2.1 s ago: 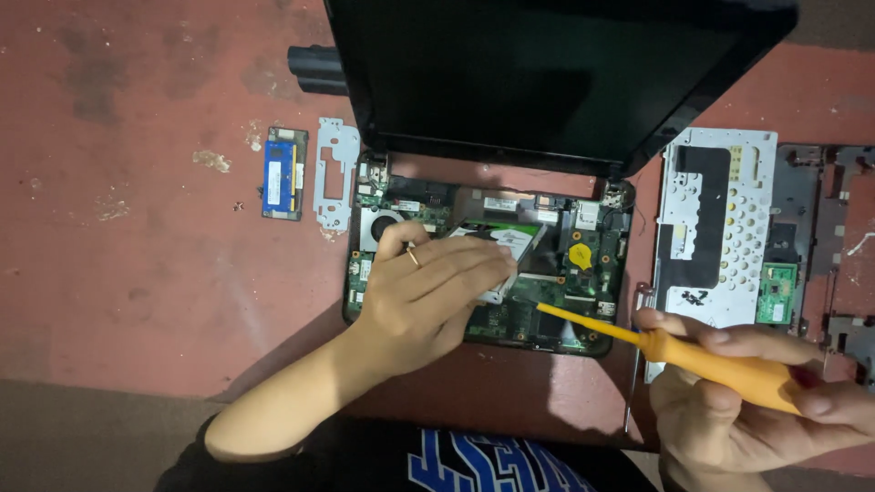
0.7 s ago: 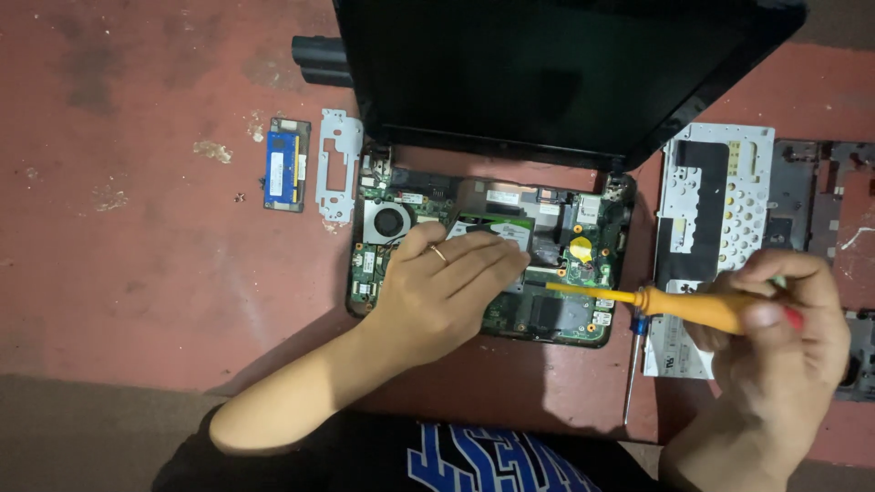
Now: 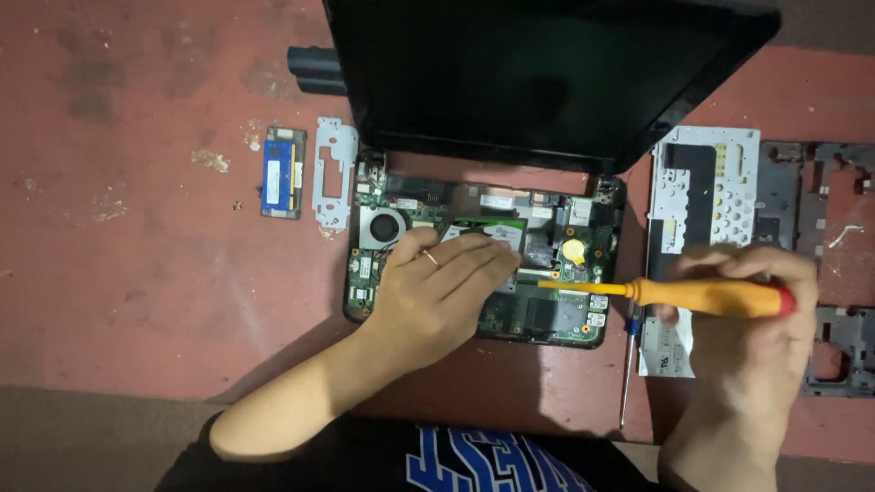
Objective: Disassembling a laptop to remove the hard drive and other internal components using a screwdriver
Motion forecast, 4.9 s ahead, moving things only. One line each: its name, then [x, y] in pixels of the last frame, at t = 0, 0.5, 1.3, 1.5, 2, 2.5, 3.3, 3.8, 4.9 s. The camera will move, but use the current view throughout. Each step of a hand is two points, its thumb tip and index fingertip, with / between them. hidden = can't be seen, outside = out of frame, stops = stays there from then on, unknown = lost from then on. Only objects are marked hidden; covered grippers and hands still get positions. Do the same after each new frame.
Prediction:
yellow screwdriver with red cap: [667, 294] [656, 298] [644, 295] [657, 301] [661, 293] [654, 294] [654, 286] [665, 284] [656, 281]
left hand: [491, 259]/[517, 259] [495, 264]/[514, 262] [481, 255]/[506, 256] [488, 261]/[512, 261] [491, 261]/[514, 262] [495, 261]/[513, 263] [495, 262]/[516, 261] [492, 261]/[512, 258] [520, 287]/[516, 288]
right hand: [746, 315]/[737, 275] [750, 301]/[699, 272] [715, 283]/[689, 259] [723, 327]/[701, 283] [719, 316]/[724, 274] [745, 291]/[710, 273] [675, 298]/[782, 228] [685, 295]/[789, 229] [687, 296]/[781, 222]

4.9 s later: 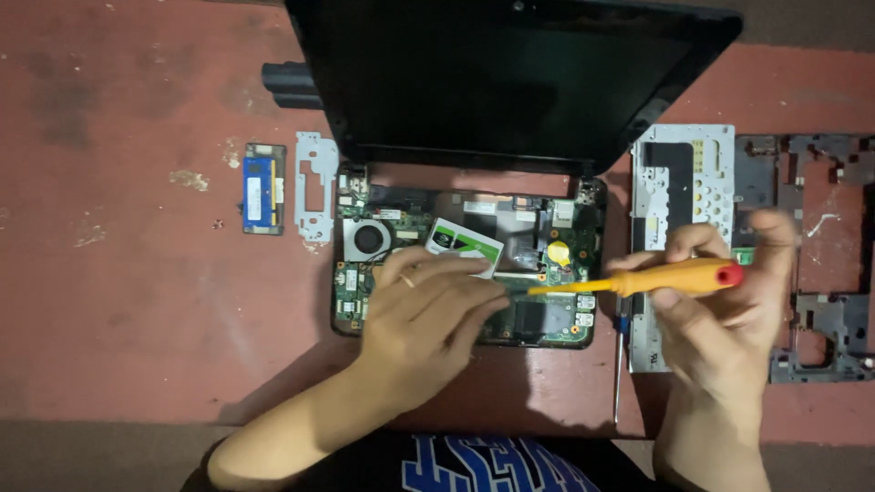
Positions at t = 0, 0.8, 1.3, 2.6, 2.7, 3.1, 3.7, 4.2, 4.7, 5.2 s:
yellow screwdriver with red cap: [637, 282] [594, 312] [569, 323] stops
hard drive with white and green label: [454, 265] [441, 283] [441, 287] [490, 293] [497, 287] [437, 276] [428, 273] [399, 277] [405, 282] [417, 278]
left hand: [503, 295]/[498, 296] [404, 358]/[421, 347] [399, 360]/[414, 355] [379, 310]/[371, 286] [291, 293]/[279, 272] [199, 250]/[193, 222] [222, 266]/[222, 239] [228, 274]/[234, 275] [333, 281]/[344, 293] [281, 309]/[290, 288]
right hand: [668, 295]/[754, 219] [596, 281]/[624, 245] [454, 280]/[466, 239] [524, 282]/[518, 276] [531, 275]/[524, 262] [468, 265]/[464, 249] [457, 264]/[455, 250] [430, 260]/[435, 259] [451, 265]/[456, 261] [456, 270]/[459, 263]

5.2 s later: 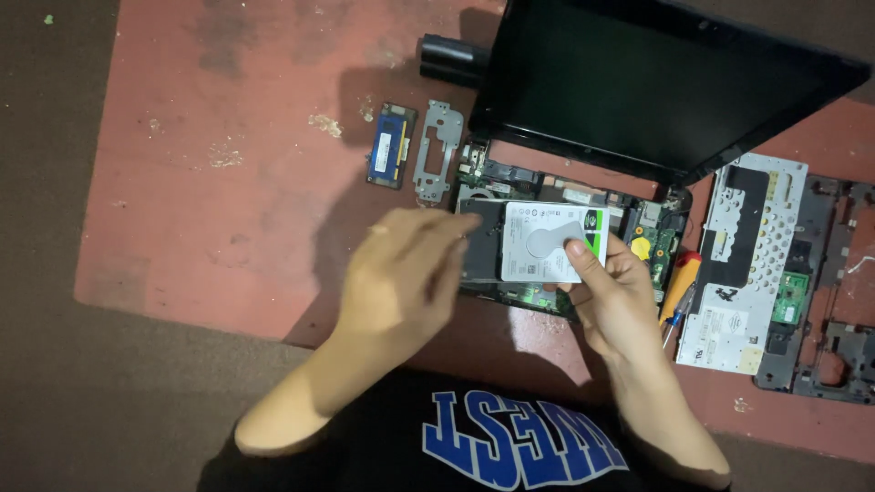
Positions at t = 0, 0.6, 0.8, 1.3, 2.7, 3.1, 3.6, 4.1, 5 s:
hard drive with white and green label: [533, 242] [434, 263] [398, 264] [321, 237] [321, 144] stops
yellow coin cell battery: [641, 249] [641, 249] [641, 249] [641, 249] [647, 242] [642, 254] [666, 259] [531, 296] hidden
left hand: [455, 241]/[473, 225] [404, 283]/[398, 293] [362, 273]/[364, 286] [292, 228]/[255, 255] [545, 230]/[556, 206] [625, 283]/[640, 253] [641, 287]/[644, 251] [512, 296]/[520, 290] [315, 148]/[333, 140]
right hand: [573, 240]/[569, 236] [459, 293]/[460, 273] [412, 307]/[410, 273] [403, 364]/[393, 326] [644, 281]/[657, 230] [649, 263]/[646, 250] [680, 275]/[682, 241] [601, 313]/[597, 289] [605, 339]/[605, 341]

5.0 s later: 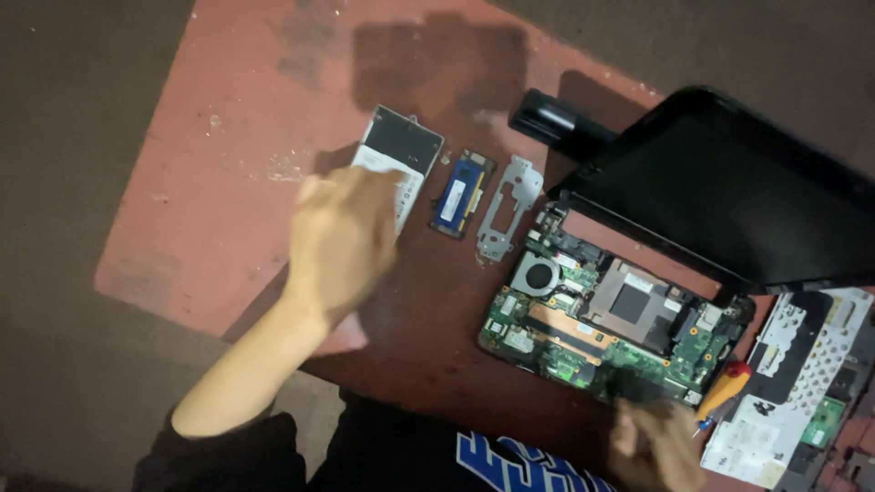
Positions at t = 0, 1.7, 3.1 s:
yellow screwdriver with red cap: [710, 403] [658, 311] [550, 296]
left hand: [388, 199]/[407, 192] [524, 287]/[536, 262] [517, 286]/[531, 262]
right hand: [623, 416]/[623, 418] [711, 352]/[721, 329] [559, 322]/[540, 330]

